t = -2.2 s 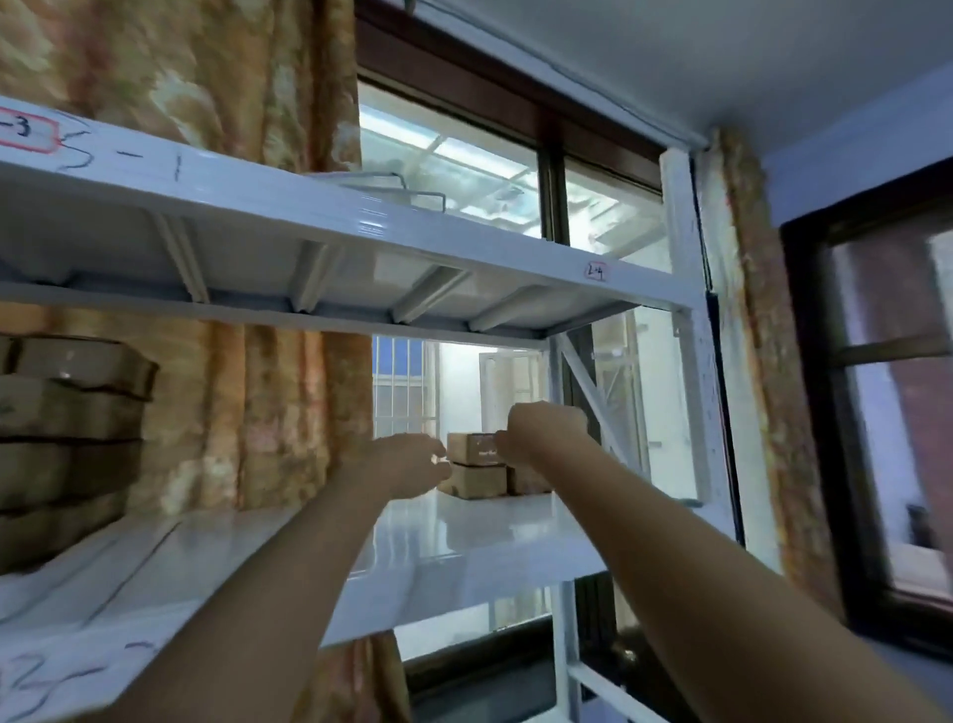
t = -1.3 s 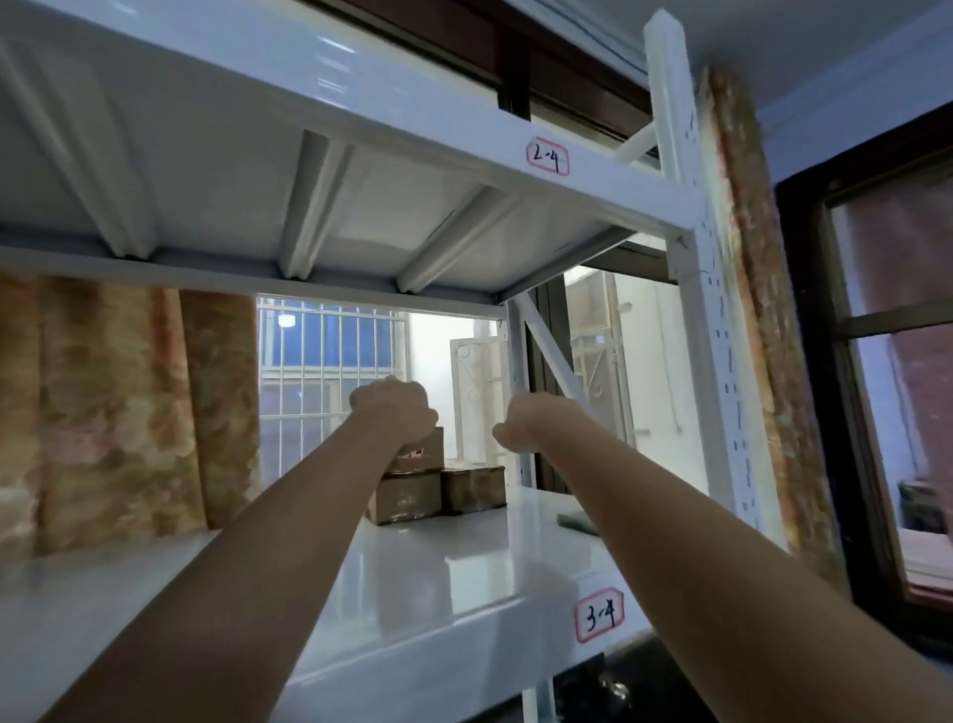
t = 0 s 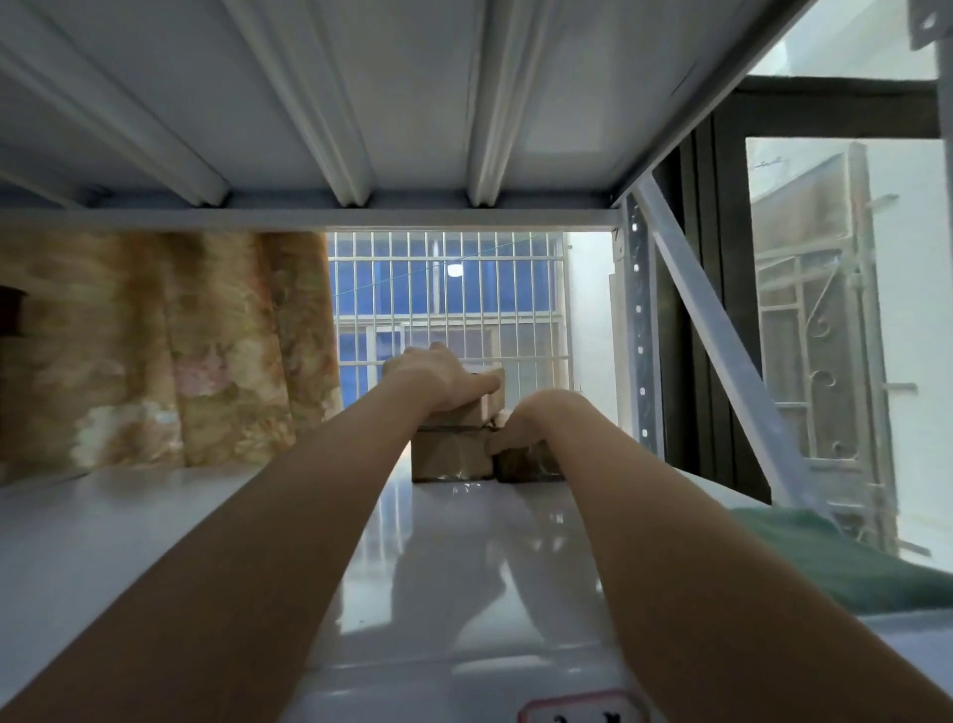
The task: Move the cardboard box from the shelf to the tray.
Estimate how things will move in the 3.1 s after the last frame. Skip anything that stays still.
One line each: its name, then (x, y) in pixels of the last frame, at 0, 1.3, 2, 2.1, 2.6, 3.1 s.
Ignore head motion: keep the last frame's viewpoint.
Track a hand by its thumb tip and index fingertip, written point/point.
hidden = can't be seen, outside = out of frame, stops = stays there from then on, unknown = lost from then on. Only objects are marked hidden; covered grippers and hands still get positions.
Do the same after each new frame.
small cardboard box with white label: (462, 405) (418, 312) (245, 256) (198, 262) hidden hidden
cardboard box with yellow fragile sticker: (529, 456) (532, 334) (384, 289) (360, 303) outside hidden
left hand: (496, 372)/(429, 351) (466, 339)/(376, 301) (309, 316)/(173, 229) (274, 335)/(127, 238) unknown
right hand: (483, 449)/(511, 450) (488, 369)/(574, 331) (311, 346)/(459, 275) (277, 364)/(441, 294) outside unknown

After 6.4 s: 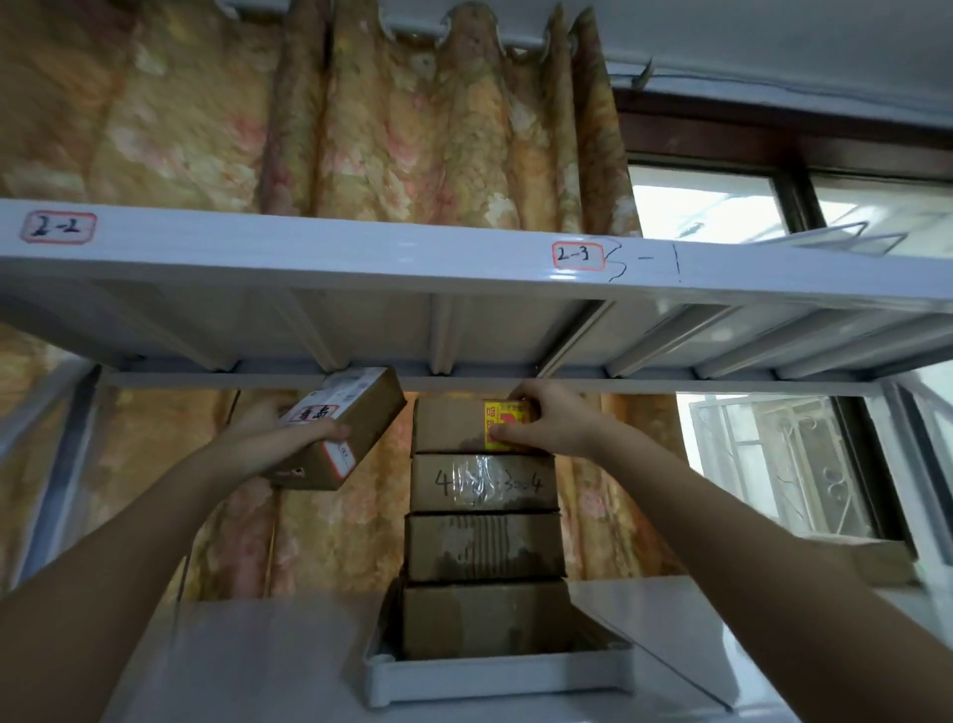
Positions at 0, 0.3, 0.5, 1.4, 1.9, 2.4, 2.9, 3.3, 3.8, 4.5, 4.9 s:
small cardboard box with white label: (340, 426) (343, 411) (340, 382) (422, 358) (448, 379) (446, 392) stops
cardboard box with yellow fragile sticker: (476, 425) (481, 426) (490, 425) (490, 425) (490, 425) (490, 425) (490, 425) (496, 434) (477, 430) stops
left hand: (360, 431)/(334, 422) (360, 408)/(334, 401) (361, 364)/(334, 383) (455, 318)/(415, 307) (450, 327)/(420, 341) (434, 371)/(430, 370) (437, 365)/(437, 392) (432, 358)/(433, 383) (409, 368)/(433, 397) (384, 368)/(401, 386) unknown
right hand: (491, 428)/(509, 400) (492, 397)/(512, 380) (477, 385)/(496, 376) (425, 351)/(431, 342) (448, 368)/(455, 359) (447, 398)/(465, 384) (480, 353)/(490, 358) (547, 393)/(538, 401) (514, 390)/(503, 406) (562, 368)/(534, 382) (553, 423)/(519, 441)

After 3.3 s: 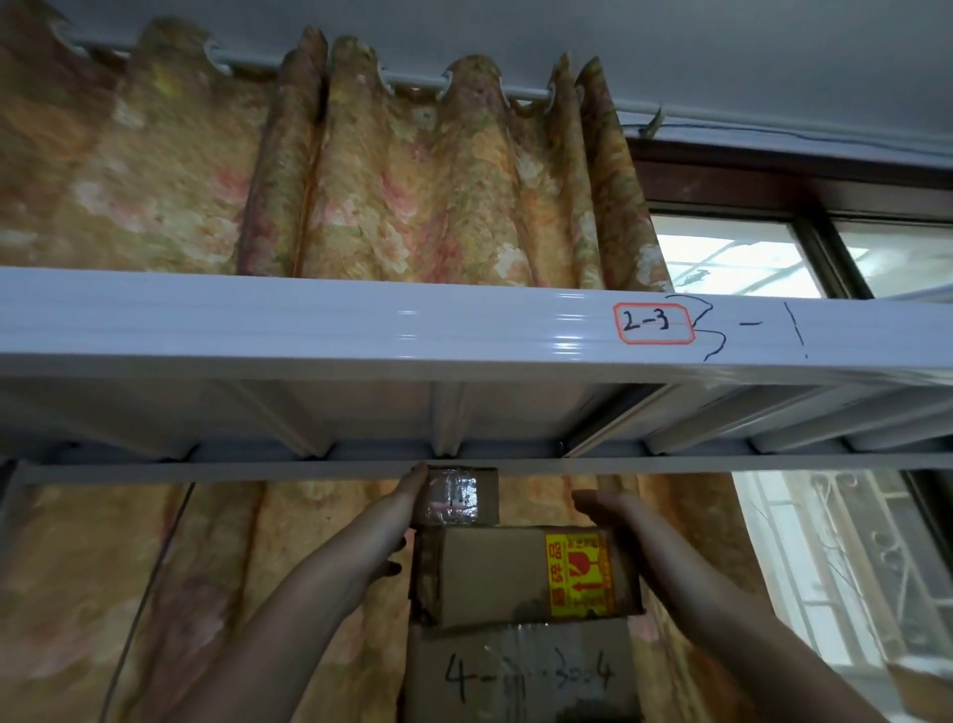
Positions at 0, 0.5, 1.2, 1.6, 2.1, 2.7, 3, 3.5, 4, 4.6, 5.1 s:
cardboard box with yellow fragile sticker: (529, 574) (502, 572) (509, 577) stops
left hand: (434, 453)/(435, 479) (404, 464)/(436, 501) (368, 469)/(393, 488) unknown
right hand: (594, 501)/(579, 508) (550, 503)/(535, 526) (621, 475)/(575, 486) (614, 560)/(562, 584) unknown

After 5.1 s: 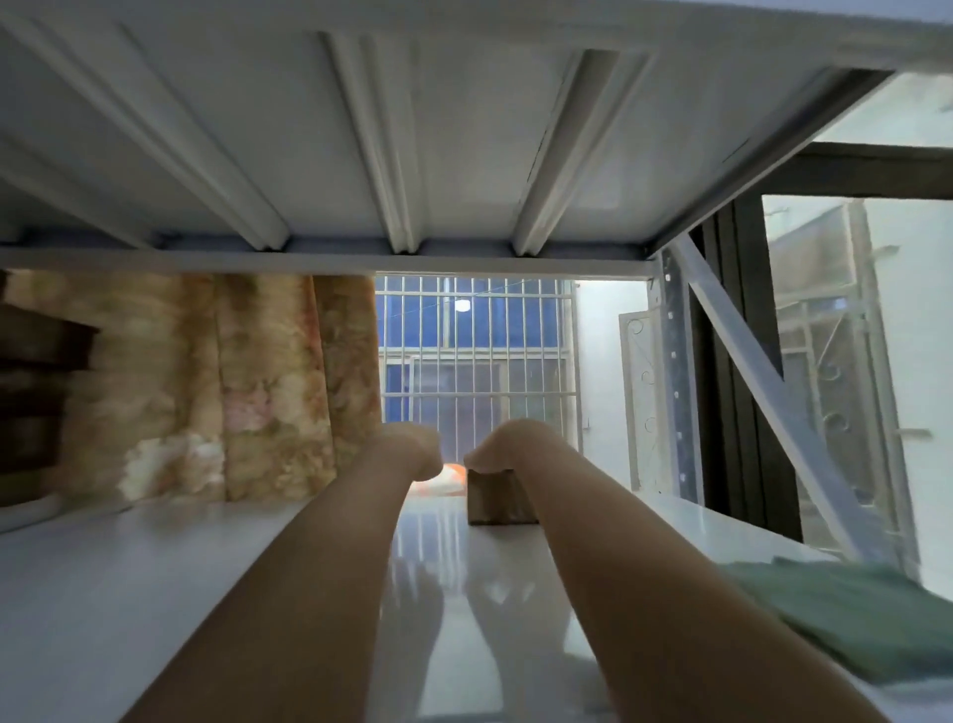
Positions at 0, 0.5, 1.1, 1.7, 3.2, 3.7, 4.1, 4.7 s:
cardboard box with white and yellow label: (500, 495) (503, 495) (504, 401) (440, 396) outside outside outside outside
left hand: (426, 450)/(419, 449) (445, 470)/(428, 470) (454, 435)/(441, 439) (348, 401)/(336, 402) unknown
right hand: (477, 459)/(493, 462) (461, 480)/(491, 485) (459, 435)/(538, 376) (381, 429)/(497, 354) unknown

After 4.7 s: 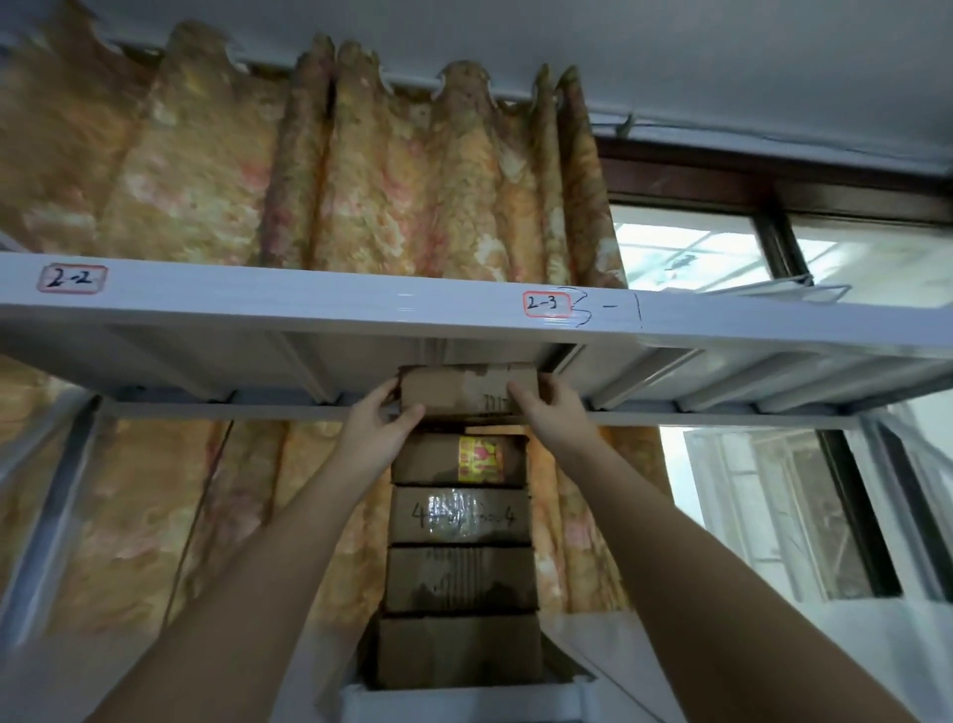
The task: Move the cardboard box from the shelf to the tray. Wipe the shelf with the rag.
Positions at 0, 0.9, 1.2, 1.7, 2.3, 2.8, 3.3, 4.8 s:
left hand: (422, 403)/(399, 373) (413, 420)/(406, 395) (415, 423)/(410, 398) (405, 414)/(405, 412) (569, 499)/(564, 490) (752, 557)/(731, 529) outside outside
right hand: (512, 382)/(527, 377) (513, 403)/(517, 400) (509, 412)/(518, 409) (504, 424)/(516, 442) (582, 487)/(603, 473) (826, 573)/(834, 539) outside outside

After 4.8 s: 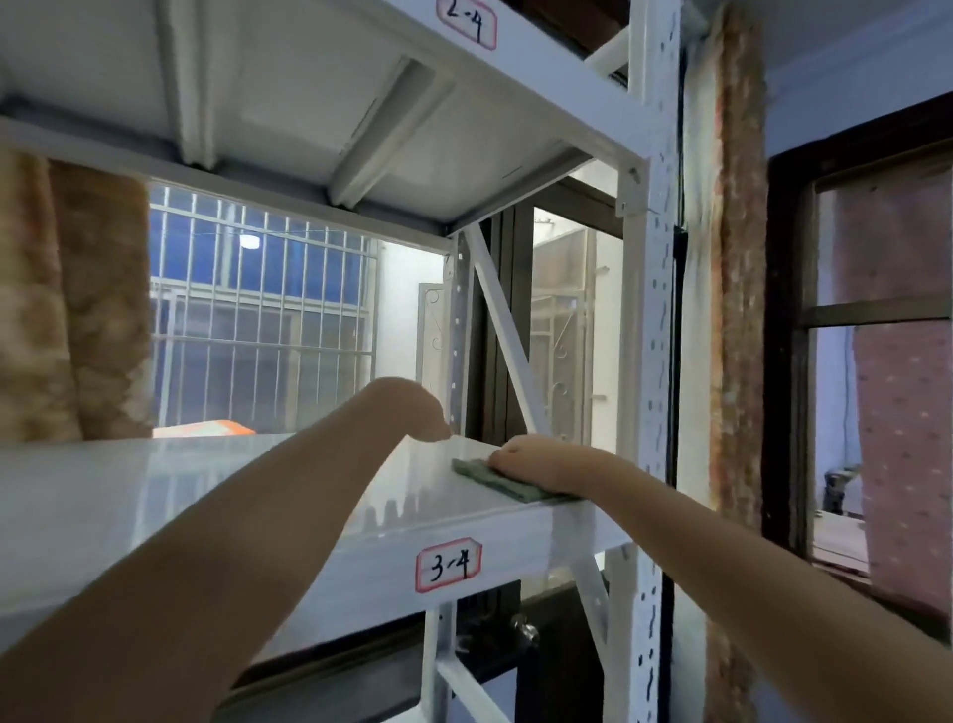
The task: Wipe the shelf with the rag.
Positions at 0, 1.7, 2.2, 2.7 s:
green rag: (514, 479) (417, 509) (464, 488) (217, 531)
left hand: (447, 422)/(422, 415) (213, 514)/(247, 480) (228, 484)/(258, 474) (185, 465)/(231, 431)
right hand: (480, 456)/(499, 484) (401, 496)/(384, 481) (429, 485)/(422, 471) (80, 521)/(78, 536)

